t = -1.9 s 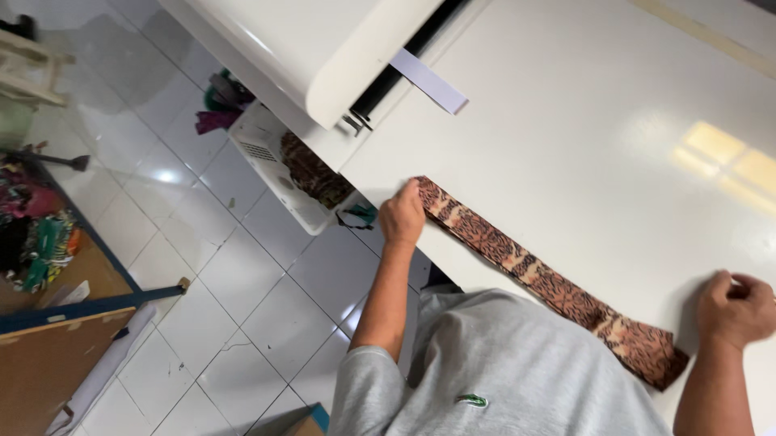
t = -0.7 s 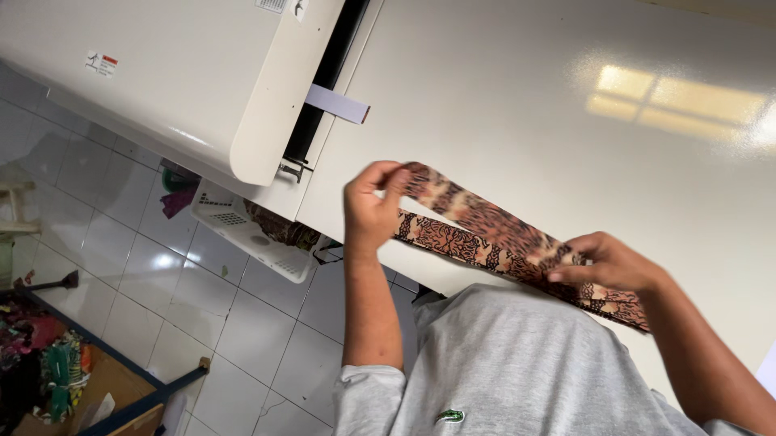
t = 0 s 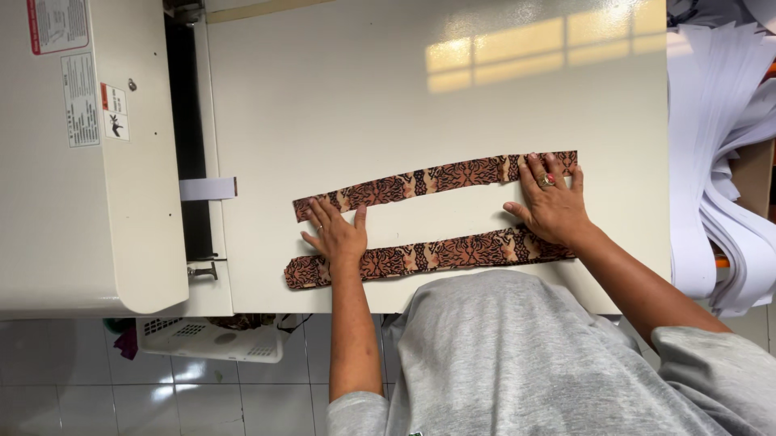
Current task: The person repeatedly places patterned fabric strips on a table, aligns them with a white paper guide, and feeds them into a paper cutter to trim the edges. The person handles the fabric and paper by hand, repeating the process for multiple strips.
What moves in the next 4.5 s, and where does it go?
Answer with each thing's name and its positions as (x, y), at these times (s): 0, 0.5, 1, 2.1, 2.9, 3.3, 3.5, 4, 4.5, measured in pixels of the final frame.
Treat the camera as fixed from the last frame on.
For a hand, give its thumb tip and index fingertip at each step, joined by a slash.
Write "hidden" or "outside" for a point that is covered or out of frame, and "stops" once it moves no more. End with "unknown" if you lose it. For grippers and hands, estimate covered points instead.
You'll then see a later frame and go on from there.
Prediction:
white paper strip: hidden hidden (709, 140) (725, 109) (432, 210) (433, 183) stops
left hand: (360, 207)/(315, 199) (354, 212)/(310, 205) (349, 220)/(302, 213) (403, 221)/(389, 204) (308, 221)/(311, 222) (295, 209)/(294, 210) (300, 210)/(294, 213) (298, 211)/(291, 216) (297, 210)/(284, 214)
right hand: (507, 204)/(524, 163) (506, 193)/(532, 156) (682, 177)/(700, 184) (768, 100)/(762, 94) (539, 194)/(544, 193) (543, 163)/(553, 166) (547, 161)/(560, 162) (548, 158)/(561, 155) (542, 158)/(557, 151)

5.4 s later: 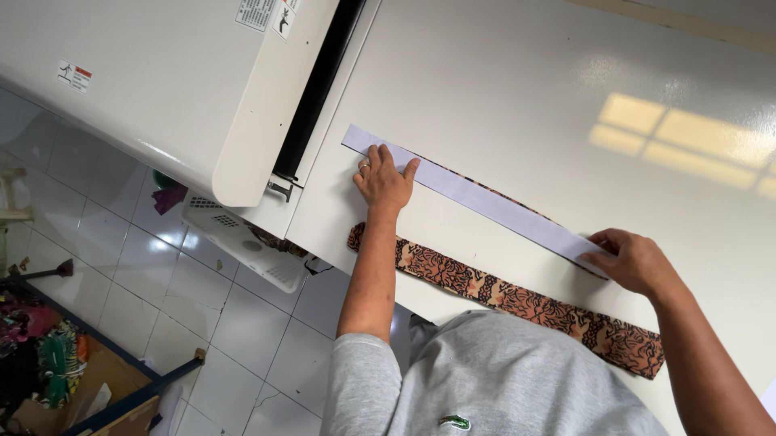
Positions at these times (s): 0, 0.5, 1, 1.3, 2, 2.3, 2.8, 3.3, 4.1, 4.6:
brown patterned fabric strip: (475, 187) (429, 153) (415, 140) (406, 136) (397, 134) (395, 148) (391, 145) (390, 142) (365, 130) (363, 117)
white paper strip: (473, 197) (422, 143) (409, 119) (403, 114) (399, 106) (405, 106) (400, 97) (397, 96) (384, 96) (382, 93)
left hand: (417, 160)/(380, 146) (376, 121)/(341, 118) (362, 108)/(327, 109) (361, 107)/(323, 107) (370, 127)/(372, 129) (372, 127)/(372, 132) (378, 130)/(377, 135) (379, 130)/(378, 133) (383, 135)/(369, 135) (436, 152)/(403, 135)
right hand: (583, 255)/(594, 245) (529, 214)/(538, 212) (512, 195)/(519, 193) (508, 192)/(516, 190) (495, 178)/(502, 179) (489, 178)/(495, 176) (478, 170)/(485, 168) (470, 165)/(477, 162) (459, 158)/(464, 153) (461, 159)/(473, 146)

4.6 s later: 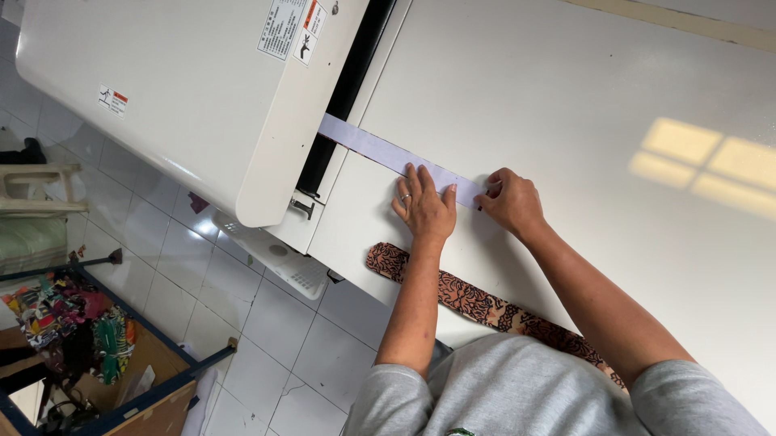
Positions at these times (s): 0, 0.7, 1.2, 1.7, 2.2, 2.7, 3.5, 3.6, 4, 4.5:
white paper strip: (395, 157) (390, 186) (371, 180) stops
brown patterned fabric strip: hidden hidden (511, 320) (511, 320) (511, 320) (508, 322) (532, 283) (538, 275) (552, 262) (551, 266)
left hand: (454, 188)/(420, 168) (514, 241)/(473, 201) (389, 268)/(372, 261) (374, 262)/(373, 260) (370, 263)/(363, 247) (386, 281)/(382, 265) (400, 239)/(391, 226) (411, 227)/(402, 216) (478, 250)/(440, 214) (471, 250)/(438, 214)
right hand: (480, 198)/(494, 183) (634, 274)/(651, 273) (651, 270)/(658, 271) (644, 268)/(652, 268) (641, 268)/(648, 270) (618, 271)/(623, 272) (666, 362)/(672, 367) (687, 353)/(692, 354) (604, 339)/(640, 309) (635, 344)/(675, 320)

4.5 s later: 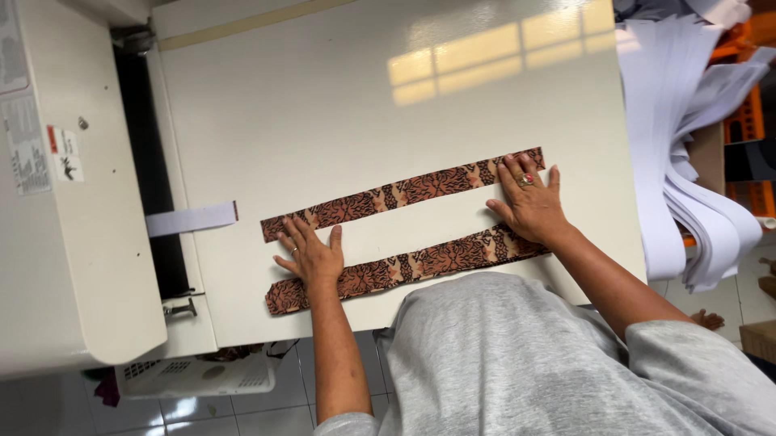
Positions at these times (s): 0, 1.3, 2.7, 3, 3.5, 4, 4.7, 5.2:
brown patterned fabric strip: (404, 193) (406, 197) (406, 197) (406, 197) (406, 197) (406, 197) (392, 176) (339, 173)
white paper strip: hidden (683, 125) (403, 188) (411, 186) (413, 186) (414, 185) (402, 184) (349, 183)
left hand: (339, 226)/(295, 218) (352, 241)/(316, 231) (292, 212)/(288, 213) (274, 220)/(272, 223) (266, 226)/(263, 228) (269, 229)/(264, 232) (326, 203)/(290, 206) (277, 192)/(243, 198)
right hand: (490, 201)/(503, 164) (694, 107)/(692, 107) (511, 165)/(522, 154) (517, 164)/(529, 150) (517, 164)/(536, 149) (519, 162)/(538, 147) (510, 162)/(529, 143) (453, 176)/(459, 149)

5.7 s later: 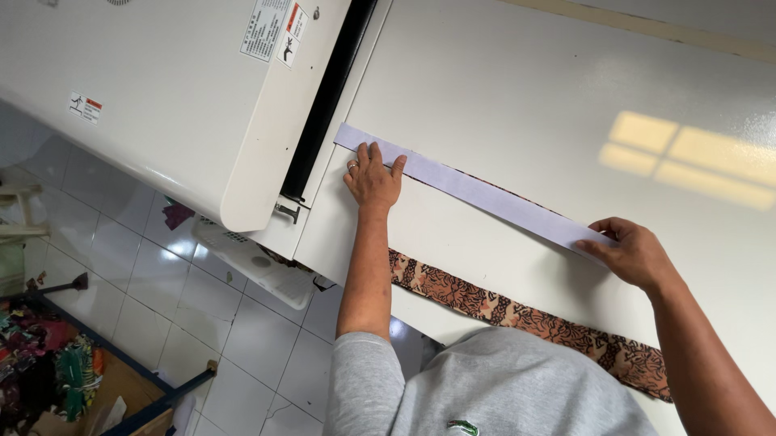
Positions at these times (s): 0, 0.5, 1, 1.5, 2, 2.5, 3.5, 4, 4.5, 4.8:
brown patterned fabric strip: (475, 179) (437, 148) (431, 142) (420, 140) (415, 138) (415, 162) (396, 153) (388, 146) (383, 139) (382, 141)
white paper strip: (473, 191) (435, 151) (430, 144) (421, 144) (419, 144) (419, 142) (406, 138) (401, 135) (394, 139) (392, 140)
left hand: (404, 157)/(372, 144) (371, 122)/(343, 118) (362, 115)/(333, 112) (383, 158)/(392, 170) (393, 145)/(395, 150) (398, 143)/(395, 150) (408, 152)/(384, 152) (425, 157)/(390, 145) (451, 174)/(419, 153) (443, 180)/(426, 160)
right hand: (579, 246)/(590, 236) (534, 207)/(544, 199) (522, 194)/(531, 188) (513, 190)/(521, 189) (509, 183)/(511, 190) (501, 183)/(504, 187) (478, 177)/(485, 173) (468, 178)/(479, 170) (479, 184)/(481, 174) (458, 207)/(459, 180)

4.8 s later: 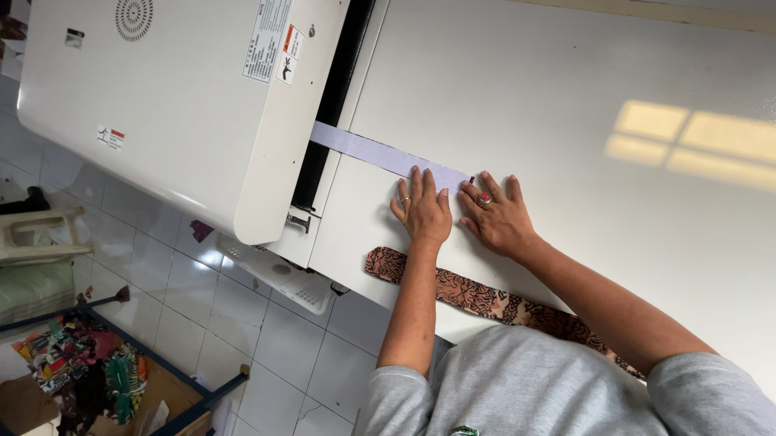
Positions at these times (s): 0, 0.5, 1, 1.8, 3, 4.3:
white paper strip: (388, 157) (360, 192) stops
brown patterned fabric strip: hidden (518, 315) (518, 315) (518, 315) (525, 347) (531, 252)
left hand: (445, 191)/(427, 171) (401, 262)/(367, 249) (370, 270)/(366, 277) (382, 275)/(372, 280) (435, 340)/(434, 335) (463, 252)/(425, 221)
right hand: (460, 218)/(461, 190) (594, 245)/(608, 227) (691, 295)/(712, 290) (687, 304)/(710, 296) (567, 325)/(582, 291) (590, 328)/(620, 295)

